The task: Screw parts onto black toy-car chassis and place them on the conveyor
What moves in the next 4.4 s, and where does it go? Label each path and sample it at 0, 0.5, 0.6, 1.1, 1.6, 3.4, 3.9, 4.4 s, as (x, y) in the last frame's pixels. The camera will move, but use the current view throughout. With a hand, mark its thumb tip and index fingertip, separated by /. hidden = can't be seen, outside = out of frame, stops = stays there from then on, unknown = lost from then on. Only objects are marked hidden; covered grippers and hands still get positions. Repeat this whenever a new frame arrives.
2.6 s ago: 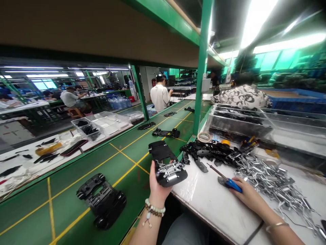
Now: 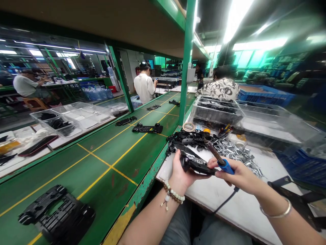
blue-handled soldering iron: (223, 164) (226, 163) (225, 165) (257, 159) (240, 163) (244, 163) (249, 167) (251, 169)
black toy-car chassis: (191, 159) (196, 160) (196, 160) (207, 180) (204, 191) (213, 210) (219, 219) (221, 223)
left hand: (182, 150)/(198, 153) (185, 149)/(201, 151) (186, 149)/(202, 150) (201, 177)/(204, 167) (216, 176)/(211, 160) (222, 179)/(220, 161) (225, 185)/(223, 166) (226, 187)/(221, 162)
right hand: (216, 173)/(210, 168) (217, 173)/(210, 166) (216, 176)/(211, 166) (241, 159)/(246, 170) (226, 167)/(226, 172) (231, 168)/(234, 171) (234, 172)/(236, 174) (237, 175)/(240, 178)

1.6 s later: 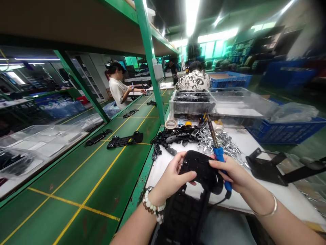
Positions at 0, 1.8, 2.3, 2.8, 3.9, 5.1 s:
blue-handled soldering iron: (219, 153) (223, 151) (227, 154) (229, 155) (227, 154) (233, 156)
black toy-car chassis: (191, 194) (204, 209) (211, 218) (213, 220) (206, 212) (179, 157)
left hand: (198, 175)/(193, 158) (205, 175)/(202, 155) (209, 182)/(205, 160) (210, 183)/(203, 156) (207, 179)/(206, 160) (182, 152)/(179, 134)
right hand: (208, 161)/(209, 165) (213, 159)/(216, 160) (216, 163)/(219, 163) (219, 164)/(222, 166) (216, 162)/(219, 163) (231, 160)/(229, 158)

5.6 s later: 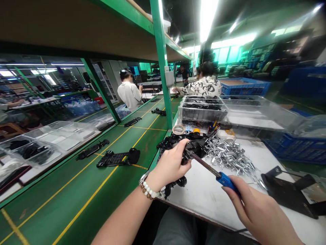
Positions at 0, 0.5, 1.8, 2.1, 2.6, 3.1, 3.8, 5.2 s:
blue-handled soldering iron: (223, 179) (223, 179) (225, 179) (224, 178) (230, 177) (229, 176) (230, 175) (229, 183)
right hand: (228, 191)/(227, 182) (227, 193)/(227, 187) (227, 190)/(229, 182) (227, 190)/(228, 182) (233, 190)/(236, 186) (230, 188)/(236, 187) (230, 187)/(237, 189) (235, 196)/(235, 187)

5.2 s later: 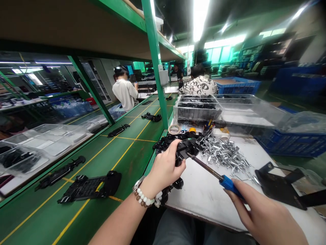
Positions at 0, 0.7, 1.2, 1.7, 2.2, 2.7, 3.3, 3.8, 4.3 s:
blue-handled soldering iron: (226, 182) (220, 179) (216, 179) (218, 182) (203, 199) (197, 193) (199, 193) (194, 195) (275, 198)
black toy-car chassis: (180, 165) (179, 164) (177, 165) (179, 167) (172, 148) (176, 150) (179, 149) (177, 148) (183, 133)
left hand: (183, 160)/(182, 141) (182, 160)/(180, 141) (178, 155)/(174, 138) (180, 157)/(174, 139) (157, 147)/(141, 144) (162, 152)/(146, 149) (165, 153)/(147, 150) (167, 152)/(150, 150) (158, 150)/(160, 152)
right hand: (232, 196)/(231, 187) (222, 190)/(225, 186) (218, 189)/(223, 190) (223, 194)/(224, 189) (205, 210)/(206, 204) (198, 202)/(200, 203) (199, 202)/(201, 203) (192, 198)/(196, 207) (265, 200)/(257, 200)

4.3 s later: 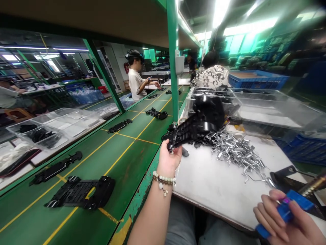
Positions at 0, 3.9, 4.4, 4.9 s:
blue-handled soldering iron: (298, 201) (258, 194) (238, 184) (212, 171)
black toy-car chassis: (196, 126) (86, 175) stops
black toy-car chassis: (81, 193) hidden (165, 160) (177, 162)
silver exhaust-pipe part: hidden (237, 187) (216, 180) (190, 172)
right hand: (284, 202)/(274, 201) (244, 195)/(243, 195) unknown

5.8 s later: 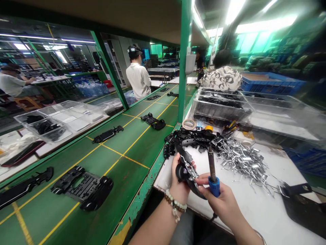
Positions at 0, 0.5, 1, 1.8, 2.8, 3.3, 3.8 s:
blue-handled soldering iron: (214, 184) (212, 180) (222, 169) (192, 150) (209, 158) (204, 165) (205, 166)
black toy-car chassis: (187, 169) (187, 166) (188, 158) (137, 164) (149, 161) (175, 162) (176, 160)
silver exhaust-pipe part: (194, 178) (193, 175) (194, 165) (143, 179) (156, 171) hidden hidden
flat black plastic part: hidden hidden hidden (184, 153) (190, 159) (186, 173) (187, 171)
left hand: (179, 153)/(187, 157) (180, 152)/(188, 155) (179, 144)/(188, 148) (123, 155)/(127, 144) (138, 150)/(144, 149) (162, 144)/(169, 148) (162, 144)/(171, 148)
right hand: (200, 187)/(196, 184) (198, 184)/(196, 182) (203, 172)/(203, 173) (186, 154)/(189, 154) (196, 168)/(193, 164) (192, 178)/(190, 170) (193, 178)/(191, 171)

